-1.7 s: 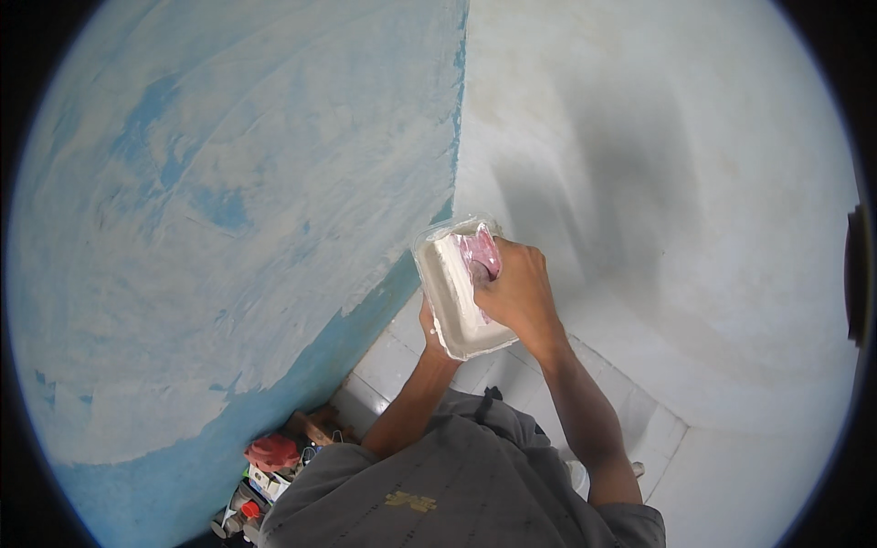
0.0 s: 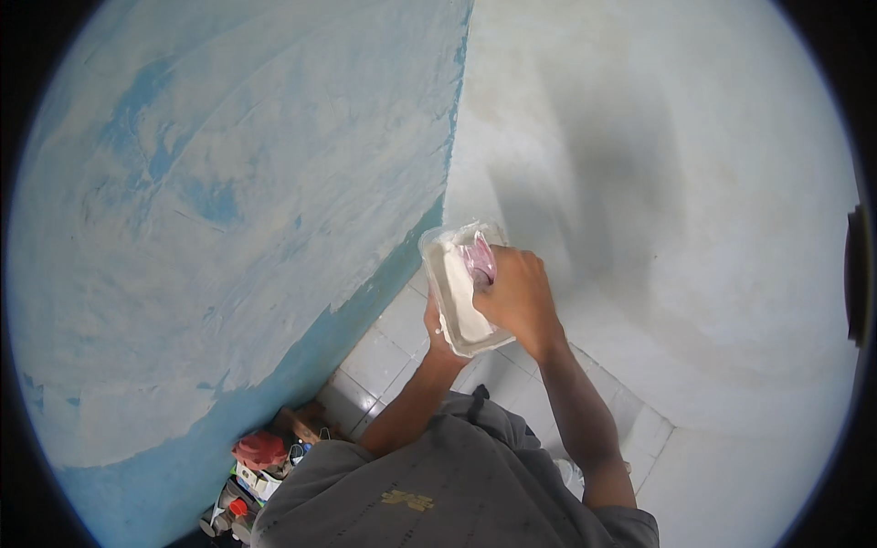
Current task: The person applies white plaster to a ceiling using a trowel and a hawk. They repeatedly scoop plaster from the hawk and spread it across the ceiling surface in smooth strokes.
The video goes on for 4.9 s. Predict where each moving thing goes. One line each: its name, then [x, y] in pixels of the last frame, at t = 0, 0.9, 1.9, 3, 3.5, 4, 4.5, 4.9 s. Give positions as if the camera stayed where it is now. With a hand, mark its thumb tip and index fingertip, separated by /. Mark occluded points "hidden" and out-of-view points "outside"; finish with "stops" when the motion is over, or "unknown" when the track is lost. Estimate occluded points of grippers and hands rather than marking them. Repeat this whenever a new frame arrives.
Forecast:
pink plastic plaster scraper: [473, 275] [475, 269] [488, 258] [471, 266] [473, 264] [476, 259] [515, 265] [530, 256]
left hand: [431, 282]/[469, 258] [430, 282]/[461, 257] [426, 278]/[460, 252] [425, 275]/[459, 248] [426, 277]/[454, 247] [420, 280]/[457, 251] [417, 278]/[452, 246] [414, 281]/[443, 243]
right hand: [487, 280]/[490, 273] [491, 268]/[493, 260] [493, 263]/[493, 254] [483, 262]/[489, 256] [481, 266]/[483, 259] [482, 262]/[490, 255] [521, 257]/[525, 254] [536, 250]/[542, 246]

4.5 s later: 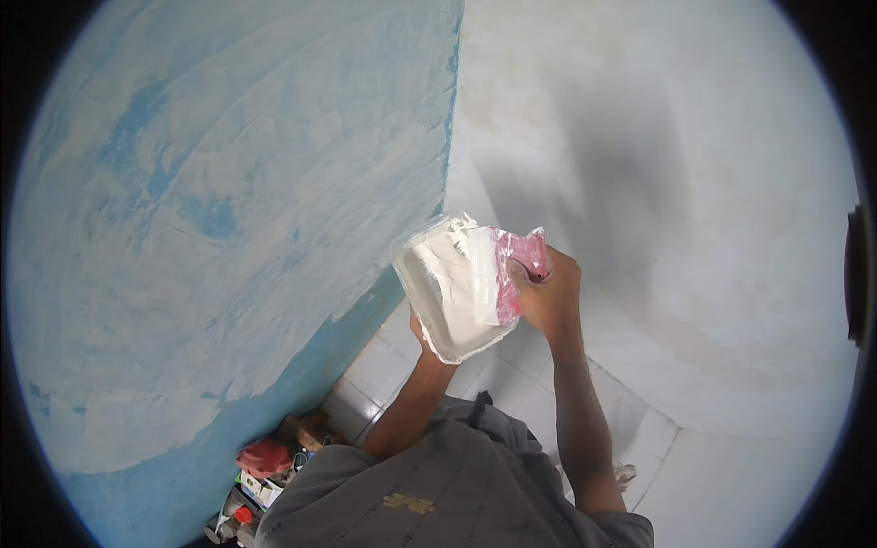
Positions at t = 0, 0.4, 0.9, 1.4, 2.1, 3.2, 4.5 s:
clear plastic plaster tub: [456, 289] [460, 284] [457, 285] [438, 282] [440, 287] [434, 290] [449, 288]
pink plastic plaster scraper: [510, 271] [524, 261] [558, 221] [498, 296] [537, 243] [481, 269] [467, 270]
left hand: [413, 288]/[447, 255] [410, 291]/[438, 252] [410, 292]/[437, 257] [416, 289]/[438, 250] [395, 290]/[433, 259] [382, 298]/[425, 255] [400, 293]/[440, 251]
right hand: [515, 263]/[519, 260] [529, 255]/[535, 250] [564, 223]/[567, 222] [520, 330]/[502, 314] [557, 268]/[544, 251] [490, 277]/[490, 255] [482, 268]/[489, 258]

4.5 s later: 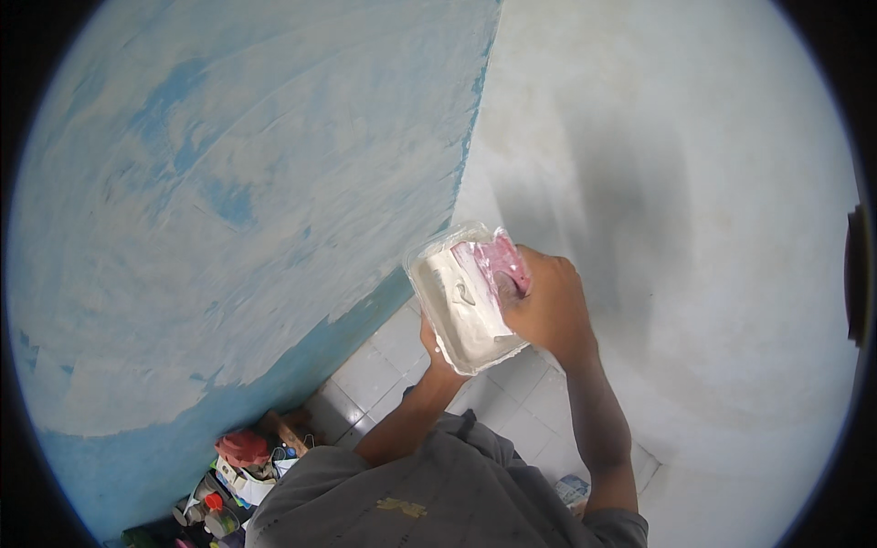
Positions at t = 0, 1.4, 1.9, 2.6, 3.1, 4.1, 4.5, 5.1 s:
clear plastic plaster tub: [467, 299] [468, 299] [463, 299] [458, 302] [463, 308] [452, 293] [450, 289] [454, 285]
pink plastic plaster scraper: [492, 282] [502, 284] [491, 289] [482, 291] [500, 289] [468, 274] [467, 258] [474, 246]
left hand: [420, 298]/[463, 264] [425, 294]/[463, 262] [423, 292]/[463, 262] [418, 293]/[457, 265] [427, 294]/[462, 273] [407, 292]/[439, 255] [404, 290]/[433, 252] [412, 287]/[436, 249]
right hand: [506, 281]/[513, 273] [517, 279]/[526, 270] [506, 288]/[512, 279] [498, 293]/[505, 286] [501, 298]/[512, 289] [485, 265]/[496, 259] [483, 257]/[490, 248] [482, 252]/[490, 243]

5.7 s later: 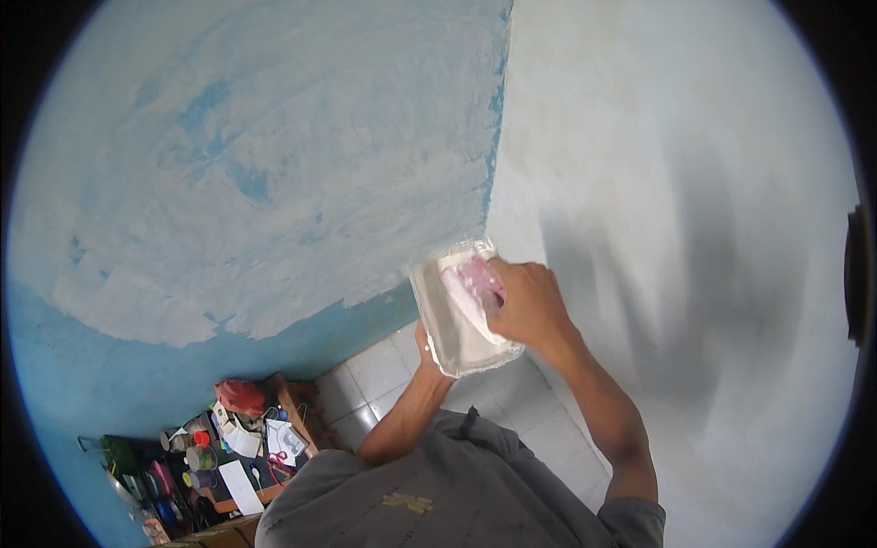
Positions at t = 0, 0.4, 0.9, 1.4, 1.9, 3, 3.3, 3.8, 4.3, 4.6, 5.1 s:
right hand: [496, 293]/[499, 285] [483, 292]/[491, 285] [482, 296]/[489, 287] [486, 307]/[492, 292] [484, 291]/[486, 285] [486, 292]/[495, 290] [484, 290]/[492, 288] [482, 290]/[491, 287] [478, 291]/[488, 290] stops

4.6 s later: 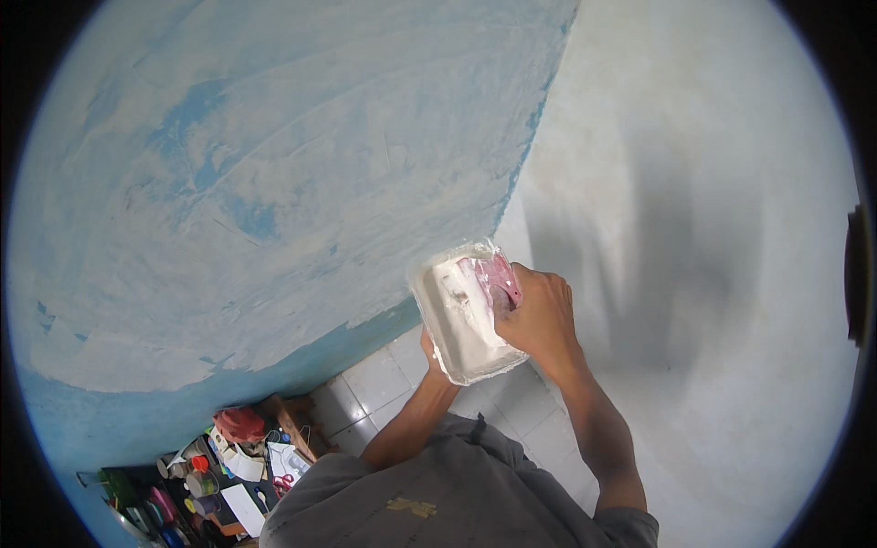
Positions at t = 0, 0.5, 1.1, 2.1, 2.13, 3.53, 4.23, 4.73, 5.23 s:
pink plastic plaster scraper: [491, 292] [488, 297] [489, 289] [458, 302] [463, 299] [503, 289] [484, 293] [476, 295] [489, 286]
right hand: [497, 299]/[508, 296] [493, 296]/[505, 295] [488, 298]/[503, 298] [478, 307]/[485, 299] [478, 306]/[486, 298] [504, 300]/[515, 298] [498, 289]/[510, 288] [495, 293]/[506, 290] [493, 293]/[501, 291]

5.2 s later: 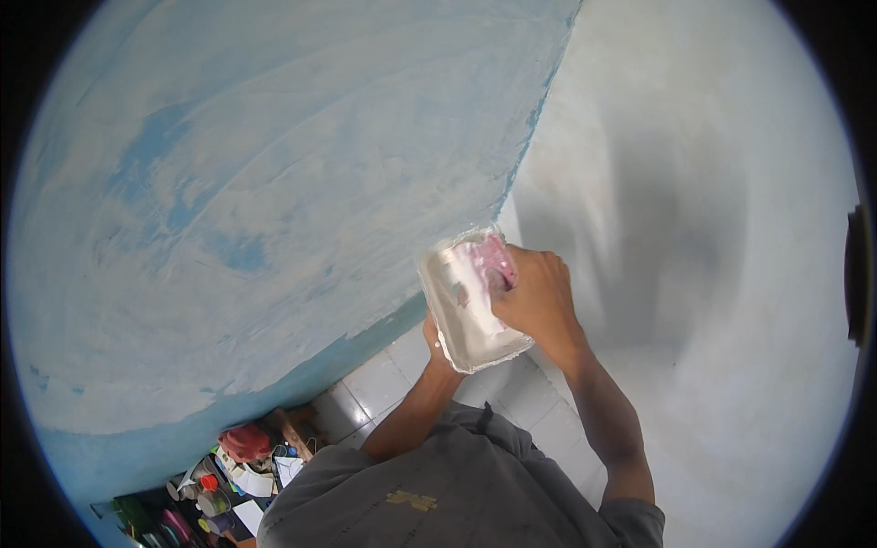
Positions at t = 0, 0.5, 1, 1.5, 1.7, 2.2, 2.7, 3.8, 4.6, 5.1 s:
pink plastic plaster scraper: [489, 275] [506, 276] [489, 285] [509, 282] [516, 277] [495, 285] [499, 283] [517, 267] [502, 289] [519, 276]
left hand: [426, 296]/[465, 265] [433, 297]/[469, 266] [448, 300]/[485, 275] [449, 299]/[478, 270] [447, 295]/[477, 264] [444, 301]/[478, 269] [449, 297]/[480, 266] [445, 297]/[474, 263] [453, 299]/[483, 270] [451, 294]/[485, 266]
right hand: [493, 282]/[501, 279] [511, 278]/[518, 276] [498, 301]/[502, 289] [523, 285]/[530, 284] [522, 284]/[530, 282] [517, 281]/[528, 282] [506, 287]/[517, 286] [524, 270]/[530, 271] [516, 285]/[526, 285] [521, 281]/[531, 283]

